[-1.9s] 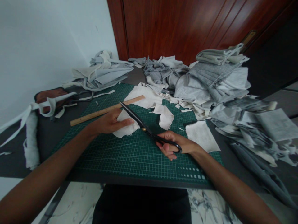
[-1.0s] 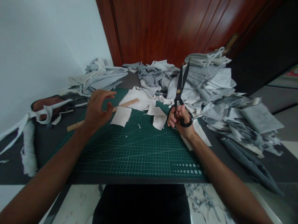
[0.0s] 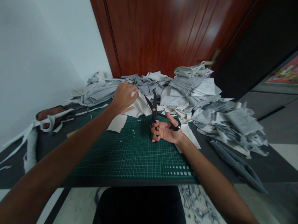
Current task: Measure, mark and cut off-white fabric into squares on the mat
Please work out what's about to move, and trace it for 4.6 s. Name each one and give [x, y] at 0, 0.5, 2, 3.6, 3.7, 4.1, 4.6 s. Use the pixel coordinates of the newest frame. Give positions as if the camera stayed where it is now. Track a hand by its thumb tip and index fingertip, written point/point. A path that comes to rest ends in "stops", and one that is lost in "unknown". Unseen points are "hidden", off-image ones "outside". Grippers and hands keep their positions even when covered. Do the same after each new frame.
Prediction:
black tailor scissors: [154, 110] [151, 115] [140, 130] [141, 130] [140, 131] [137, 130] [136, 130]
small off-white fabric piece: [139, 101] [135, 96] [124, 125] [123, 125] stops
left hand: [137, 93]/[138, 93] [137, 86]/[136, 85] [128, 117]/[130, 120] [131, 122]/[126, 125] [132, 122]/[127, 124] stops
right hand: [168, 110]/[156, 128] [165, 112]/[156, 132] [156, 134]/[151, 148] [154, 146]/[149, 149] [153, 145]/[149, 148] [148, 145]/[145, 148] [146, 139]/[146, 149]

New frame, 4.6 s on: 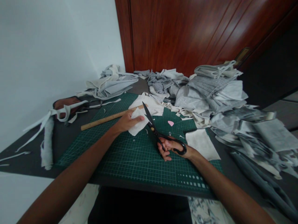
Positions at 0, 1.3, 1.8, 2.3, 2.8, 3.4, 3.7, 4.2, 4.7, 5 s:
black tailor scissors: [153, 129] [152, 130] [152, 130] [152, 128] [170, 113] [161, 119] [161, 119] [160, 120] [154, 126] [154, 126]
small off-white fabric piece: [138, 122] [137, 123] [137, 124] [138, 123] [138, 113] [144, 118] stops
left hand: [147, 120]/[141, 120] [146, 120]/[140, 121] [146, 120]/[140, 123] [146, 118]/[140, 122] [139, 105]/[140, 111] [145, 110]/[147, 110] [146, 113]/[147, 116] [146, 115]/[145, 119] [149, 112]/[150, 114] [148, 111]/[150, 113]
right hand: [164, 142]/[161, 151] [162, 147]/[167, 151] [160, 146]/[168, 149] [165, 141]/[163, 149] [164, 130]/[169, 130] [160, 136]/[166, 129] [160, 136]/[166, 128] [159, 137]/[165, 130] [156, 144]/[161, 130] [156, 144]/[161, 130]

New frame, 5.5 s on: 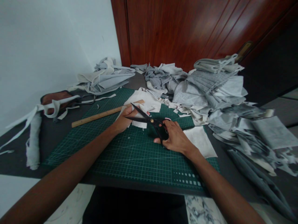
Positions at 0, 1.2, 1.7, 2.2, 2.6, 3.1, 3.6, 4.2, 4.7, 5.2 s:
black tailor scissors: [152, 121] [157, 116] [160, 113] [171, 108] [168, 106] [167, 108] [165, 115] [162, 113] stops
small off-white fabric piece: [140, 118] [140, 118] [140, 115] [136, 112] [134, 108] [133, 105] [133, 104] [155, 126] [189, 109] [170, 124]
left hand: [143, 108]/[145, 113] [143, 110]/[143, 114] [141, 108]/[142, 113] [136, 103]/[136, 107] [134, 108]/[130, 96] [135, 111]/[128, 95] [137, 110]/[127, 94] [152, 127]/[158, 114] [148, 117]/[152, 111] [148, 117]/[152, 112]
right hand: [152, 140]/[159, 127] [155, 133]/[163, 124] [156, 130]/[164, 128] [165, 119]/[170, 127] [165, 121]/[168, 123] [176, 123]/[174, 116] [174, 124]/[167, 119] [158, 131]/[157, 118] [192, 108]/[190, 108] [174, 116]/[171, 112]

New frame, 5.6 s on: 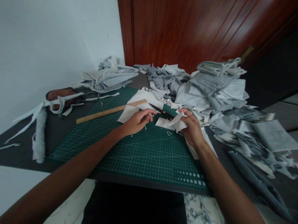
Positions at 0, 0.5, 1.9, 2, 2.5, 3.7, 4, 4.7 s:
off-white fabric square: [128, 113] hidden [153, 120] [157, 125] [192, 115] stops
small off-white fabric piece: [171, 124] [166, 124] [150, 128] [152, 132] [185, 117] stops
left hand: [150, 118]/[156, 115] [136, 110]/[144, 105] [152, 119]/[154, 107] [156, 124]/[157, 114] [153, 120]/[155, 116] [142, 124]/[149, 123] [141, 122]/[148, 121] [142, 120]/[149, 122]
right hand: [180, 116]/[179, 112] [183, 115]/[183, 109] [161, 132]/[165, 111] [160, 133]/[162, 114] [195, 111]/[208, 100] [177, 124]/[173, 123] [171, 133]/[169, 130] [168, 126]/[164, 127]

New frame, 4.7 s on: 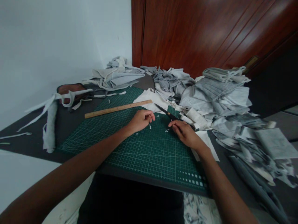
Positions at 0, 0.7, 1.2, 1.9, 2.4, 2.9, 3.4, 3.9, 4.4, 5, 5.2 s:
black tailor scissors: [169, 114] [169, 114] [169, 114] [169, 114] [169, 114] [169, 115] [175, 116] [180, 114] [180, 116] stops
left hand: [147, 119]/[153, 122] [152, 118]/[155, 116] [152, 120]/[152, 120] [134, 106]/[134, 104] [132, 107]/[132, 105] [134, 110]/[133, 107] stops
right hand: [172, 126]/[168, 127] [180, 124]/[177, 122] [178, 126]/[176, 122] [177, 126]/[175, 122] [176, 128]/[174, 124] [176, 129]/[175, 124] [184, 129]/[183, 124] [188, 129]/[189, 121] [190, 129]/[190, 121] [189, 129]/[187, 122] [190, 129]/[188, 123]

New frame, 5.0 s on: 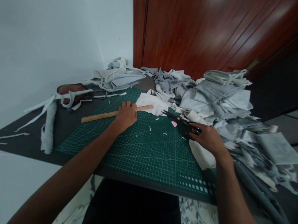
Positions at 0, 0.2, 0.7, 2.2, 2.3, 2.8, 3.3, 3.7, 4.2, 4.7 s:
black tailor scissors: [179, 118] [179, 119] [179, 118] [198, 103] [189, 108] [179, 117] [178, 118] [179, 116] [196, 106] [195, 103]
right hand: [190, 132]/[188, 125] [191, 132]/[189, 125] [191, 131]/[189, 125] [195, 120]/[197, 117] [192, 124]/[194, 119] [188, 129]/[188, 124] [187, 130]/[187, 125] [187, 129]/[187, 124] [197, 122]/[200, 119] [194, 121]/[199, 117]

